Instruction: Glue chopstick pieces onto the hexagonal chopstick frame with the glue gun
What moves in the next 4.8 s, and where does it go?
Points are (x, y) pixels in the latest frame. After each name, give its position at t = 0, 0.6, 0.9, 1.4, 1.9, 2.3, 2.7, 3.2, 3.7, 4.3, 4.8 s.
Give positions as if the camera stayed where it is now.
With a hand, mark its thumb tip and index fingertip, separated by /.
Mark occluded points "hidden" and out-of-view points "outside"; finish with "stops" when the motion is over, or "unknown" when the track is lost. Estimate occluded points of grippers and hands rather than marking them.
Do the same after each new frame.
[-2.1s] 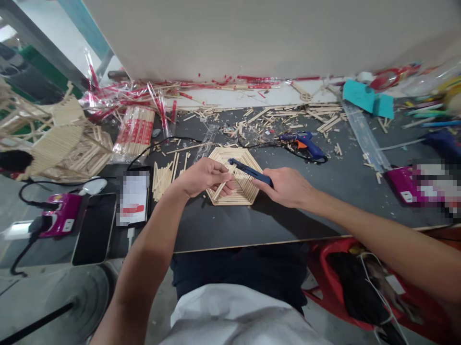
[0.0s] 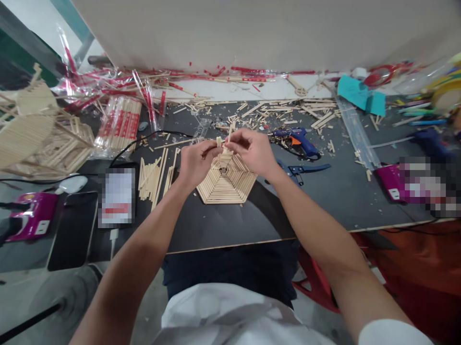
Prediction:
short chopstick offcut: (230, 134) (226, 145) (222, 146) (223, 145) (225, 150) (225, 152) (223, 146) hidden hidden hidden hidden
wooden chopstick: (160, 176) (160, 176) (160, 176) (160, 176) (160, 176) (160, 176) (160, 176) hidden hidden hidden (229, 120)
left hand: (221, 148)/(222, 152) (220, 153)/(222, 153) (220, 154)/(223, 155) (224, 154)/(224, 154) (221, 156)/(224, 158) (223, 157)/(222, 163) (218, 155)/(216, 162) (157, 174)/(151, 178) (171, 176)/(167, 181) (170, 182)/(170, 182) (225, 147)/(222, 156)
right hand: (222, 141)/(226, 142) (222, 153)/(222, 155) (218, 153)/(221, 156) (217, 152)/(224, 155) (223, 145)/(224, 147) (223, 146)/(227, 150) (224, 146)/(224, 148) (224, 152)/(220, 145) (227, 153)/(223, 148) (231, 151)/(227, 150) (228, 148)/(222, 141)

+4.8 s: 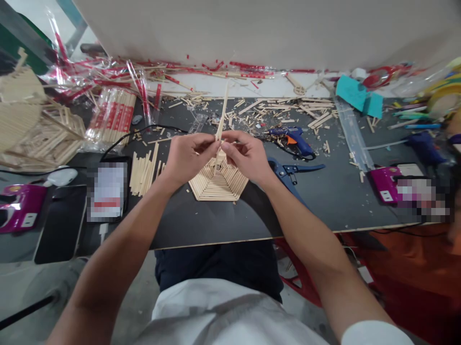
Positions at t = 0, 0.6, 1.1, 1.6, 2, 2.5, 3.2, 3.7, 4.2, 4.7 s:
blue cutting pliers: (288, 176) (288, 176) (288, 176) (288, 176) (288, 176) (288, 176) (289, 173) (246, 163) (242, 164) (240, 165)
wooden chopstick: (223, 117) (233, 113) (229, 113) (228, 113) (225, 115) (218, 116) (220, 148) (223, 153) stops
left hand: (218, 144)/(215, 153) (216, 150)/(220, 150) (220, 151)/(221, 152) (218, 152)/(221, 154) (224, 145)/(224, 147) (220, 144)/(219, 147) (225, 167)/(219, 171) (226, 173)/(220, 174) stops
right hand: (220, 145)/(216, 138) (223, 137)/(222, 138) (220, 137)/(220, 138) (220, 138)/(220, 142) (219, 140)/(220, 142) (254, 158)/(254, 152) (284, 181)/(290, 186) (241, 177)/(248, 176) (237, 176)/(247, 177) (234, 173)/(246, 174)

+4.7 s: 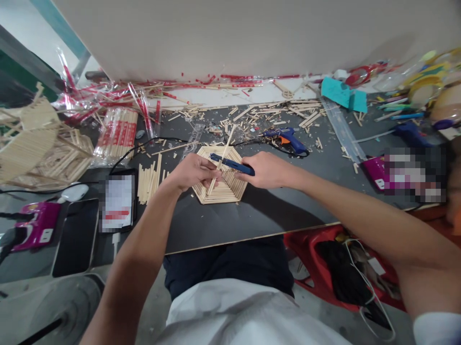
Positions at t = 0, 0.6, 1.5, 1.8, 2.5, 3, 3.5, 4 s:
blue cutting pliers: (239, 167) (239, 165) (242, 168) (256, 171) (285, 164) (290, 167) stops
wooden chopstick: (223, 158) (224, 159) (227, 164) (212, 183) (206, 145) (212, 145) stops
short chopstick offcut: hidden hidden hidden (233, 141) (233, 141) (232, 139) (227, 133) (217, 146)
left hand: (228, 175)/(221, 178) (231, 177)/(223, 176) (232, 183)/(223, 180) (224, 181)/(219, 183) (212, 145)/(211, 143) (216, 148)/(216, 146) (217, 147)/(216, 143) (215, 149)/(215, 152)
right hand: (234, 175)/(246, 175) (237, 164)/(251, 177) (241, 168)/(256, 179) (256, 171)/(268, 178) (274, 164)/(294, 161) (228, 146)/(231, 142) (223, 145)/(222, 145) (215, 154)/(219, 161)

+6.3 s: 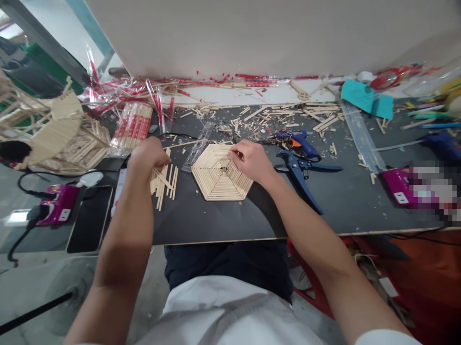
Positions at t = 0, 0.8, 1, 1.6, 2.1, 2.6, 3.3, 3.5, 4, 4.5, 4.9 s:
wooden chopstick: (160, 175) (157, 143) (157, 132) (224, 121) (240, 115) (236, 118) (233, 119) (231, 122) (231, 123) (234, 122) (241, 123)
right hand: (230, 153)/(229, 157) (231, 152)/(229, 156) (231, 152)/(229, 156) (221, 155)/(221, 153) (226, 145)/(227, 143) (224, 143)/(225, 145) (225, 145)/(226, 145) (225, 146)/(225, 146) (224, 146)/(226, 146) (225, 142)/(226, 144) (228, 141)/(232, 144)

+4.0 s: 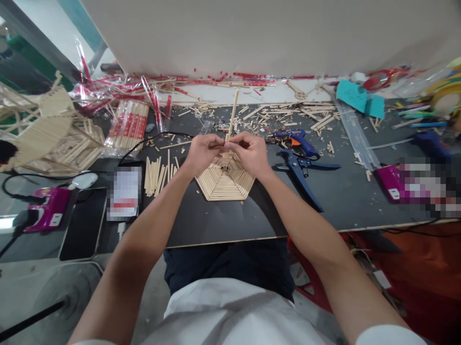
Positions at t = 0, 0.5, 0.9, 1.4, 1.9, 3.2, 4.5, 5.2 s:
blue cutting pliers: (298, 169) (298, 169) (298, 169) (298, 169) (298, 169) (259, 165) (250, 165) (265, 169)
wooden chopstick: (232, 121) (234, 120) (243, 121) (226, 141) (223, 143) (231, 152) (233, 158) (222, 172)
left hand: (233, 146)/(226, 149) (228, 147)/(227, 150) (239, 151)/(236, 155) (233, 157)/(225, 163) (226, 160)/(223, 165) (234, 171)/(230, 174) (238, 176)/(230, 179) (231, 174)/(225, 179)
right hand: (225, 144)/(227, 145) (226, 140)/(227, 142) (230, 139)/(234, 142) (236, 149)/(239, 157) (297, 197)/(307, 166) (262, 180)/(265, 176) (251, 172)/(261, 179) (266, 176)/(274, 176)

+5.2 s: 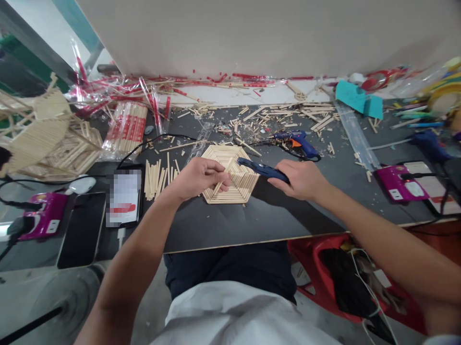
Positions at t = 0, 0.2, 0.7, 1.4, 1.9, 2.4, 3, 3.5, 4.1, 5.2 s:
blue cutting pliers: (267, 172) (285, 173) (313, 179) (316, 178) stops
wooden chopstick: (224, 175) (215, 159) hidden hidden (220, 146) (223, 149) (223, 148) (224, 149) (226, 154) (228, 161)
short chopstick offcut: (251, 149) (251, 149) (251, 149) (250, 150) (242, 137) (228, 149) (227, 148) (228, 148) (231, 153) (233, 159)
left hand: (233, 177)/(227, 182) (219, 162)/(219, 165) (184, 162)/(175, 171) (207, 156)/(210, 155) (221, 150)/(225, 151) (223, 152)/(227, 154) (225, 153)/(226, 154) (226, 153)/(227, 155) (223, 155)/(230, 157) (237, 160)/(236, 165)
right hand: (268, 179)/(276, 178) (283, 180)/(290, 174) (311, 187)/(328, 173) (252, 152)/(251, 153) (235, 147)/(238, 148) (223, 155)/(229, 159) (224, 156)/(225, 159) (223, 156)/(226, 159) (226, 148)/(229, 154) (227, 149)/(231, 153)

